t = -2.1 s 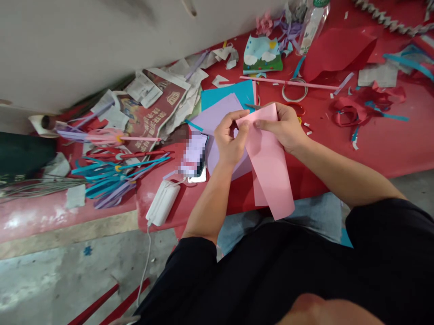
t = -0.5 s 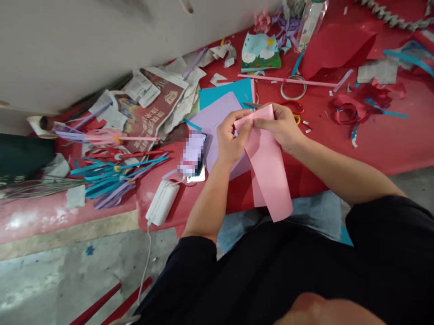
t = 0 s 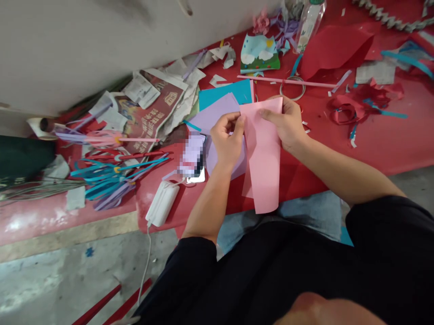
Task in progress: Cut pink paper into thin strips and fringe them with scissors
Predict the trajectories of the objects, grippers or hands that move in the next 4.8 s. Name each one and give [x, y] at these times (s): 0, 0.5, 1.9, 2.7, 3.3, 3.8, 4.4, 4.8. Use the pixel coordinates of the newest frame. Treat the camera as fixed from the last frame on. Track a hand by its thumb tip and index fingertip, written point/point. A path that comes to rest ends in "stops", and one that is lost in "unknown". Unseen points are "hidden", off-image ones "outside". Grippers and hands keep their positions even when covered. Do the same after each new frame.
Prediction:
left hand: [244, 115]/[242, 116] [247, 115]/[242, 113] [248, 115]/[245, 113] [246, 117]/[242, 113] [240, 121]/[235, 113] [242, 117]/[234, 109] [247, 116]/[240, 115] [249, 112]/[241, 115]
right hand: [253, 108]/[263, 105] [257, 104]/[266, 105] [254, 103]/[265, 107] [257, 102]/[265, 107] [268, 92]/[274, 106] [266, 92]/[269, 110] [254, 102]/[261, 116] [256, 99]/[263, 115]

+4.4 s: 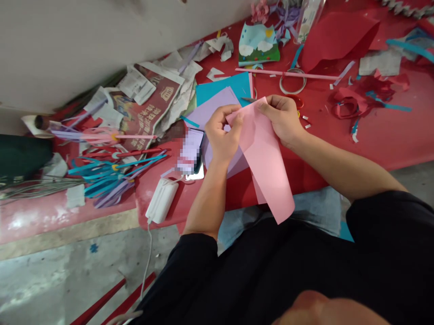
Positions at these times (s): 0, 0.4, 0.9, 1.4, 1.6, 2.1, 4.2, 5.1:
pink paper sheet: [265, 158] [268, 156] [268, 157] [269, 157] [268, 156] [268, 156] [263, 140] [259, 128]
left hand: [245, 110]/[238, 109] [247, 106]/[238, 109] [248, 108]/[240, 110] [247, 108]/[240, 111] [246, 109]/[240, 111] [245, 112]/[241, 110] [226, 104]/[221, 101] [251, 112]/[248, 119]
right hand: [252, 96]/[260, 111] [254, 92]/[262, 109] [256, 93]/[262, 109] [255, 96]/[260, 110] [255, 98]/[259, 110] [255, 90]/[264, 109] [252, 92]/[264, 113] [263, 81]/[268, 102]

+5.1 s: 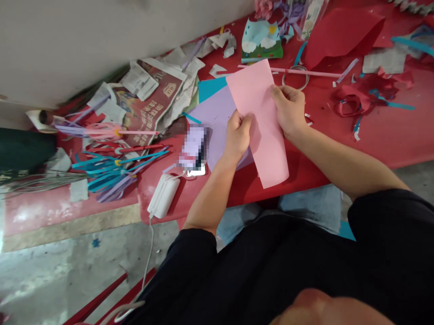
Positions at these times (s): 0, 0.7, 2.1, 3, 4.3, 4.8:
pink paper sheet: [261, 125] [247, 118] [240, 96] [226, 88] [212, 71] [211, 73]
left hand: [253, 108]/[250, 116] [236, 99]/[236, 111] [236, 99]/[234, 106] [224, 98]/[225, 104] [219, 97]/[215, 102] [219, 97]/[214, 102]
right hand: [266, 77]/[271, 99] [255, 87]/[266, 107] [251, 97]/[267, 107] [244, 106]/[261, 111] [244, 116]/[257, 115] [244, 113]/[255, 116]

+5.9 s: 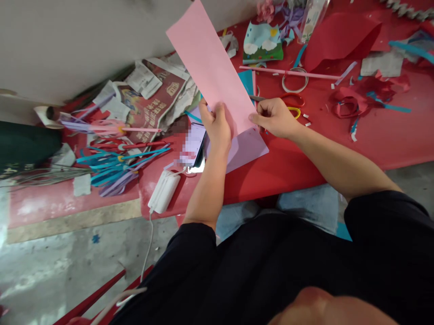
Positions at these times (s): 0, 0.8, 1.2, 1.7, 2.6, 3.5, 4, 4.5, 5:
pink paper sheet: [212, 70] [185, 109] [179, 96] [182, 89] [253, 120] [258, 147] [256, 147] [255, 155] [255, 164]
left hand: [220, 91]/[212, 96] [182, 111]/[222, 93] [193, 108]/[209, 84] [199, 91]/[211, 86] [247, 118]/[252, 123] [241, 103]/[239, 99] [230, 94]/[230, 115] [241, 103]/[236, 114] [250, 117]/[249, 122]
right hand: [241, 116]/[263, 119] [243, 132]/[248, 126] [240, 131]/[242, 120] [241, 121]/[250, 123] [264, 82]/[270, 103] [255, 95]/[269, 110] [257, 91]/[273, 109] [252, 105]/[257, 102] [253, 118]/[253, 119]

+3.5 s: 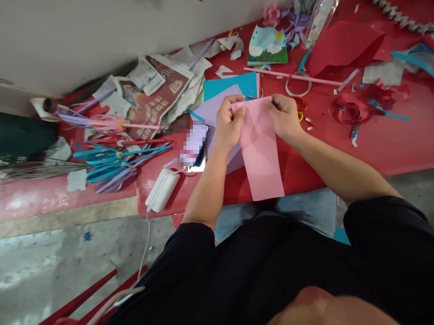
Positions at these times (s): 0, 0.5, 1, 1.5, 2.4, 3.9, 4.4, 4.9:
pink paper sheet: [260, 149] [258, 148] [257, 156] [256, 165] [264, 150] [289, 89] [260, 81] [240, 85]
left hand: [246, 105]/[244, 101] [235, 95]/[234, 115] [245, 104]/[240, 115] [253, 119]/[252, 123] [253, 126]/[254, 129] [223, 99]/[223, 108] [234, 92]/[232, 106] [226, 95]/[228, 103]
right hand: [260, 97]/[272, 113] [262, 93]/[277, 112] [257, 107]/[261, 104] [257, 119]/[256, 121] [269, 92]/[274, 100] [340, 56]/[336, 56] [313, 74]/[320, 59] [292, 73]/[303, 68]

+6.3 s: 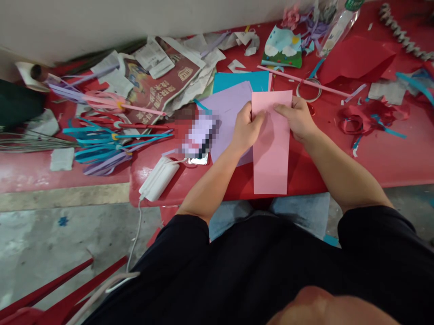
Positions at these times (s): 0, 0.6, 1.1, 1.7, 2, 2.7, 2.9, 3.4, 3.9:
pink paper sheet: [271, 143] [271, 146] [271, 146] [271, 146] [272, 147] [272, 150] stops
left hand: [264, 111]/[262, 112] [264, 110]/[259, 98] [265, 109]/[260, 97] [263, 112]/[261, 104] [264, 112]/[262, 106] [270, 109]/[265, 105] stops
right hand: [269, 103]/[274, 105] [266, 107]/[272, 105] [265, 107]/[271, 106] [265, 108]/[272, 107] [265, 109]/[271, 89] [262, 117]/[259, 103] [262, 120]/[259, 105] [265, 118]/[256, 104] [264, 114]/[268, 88]

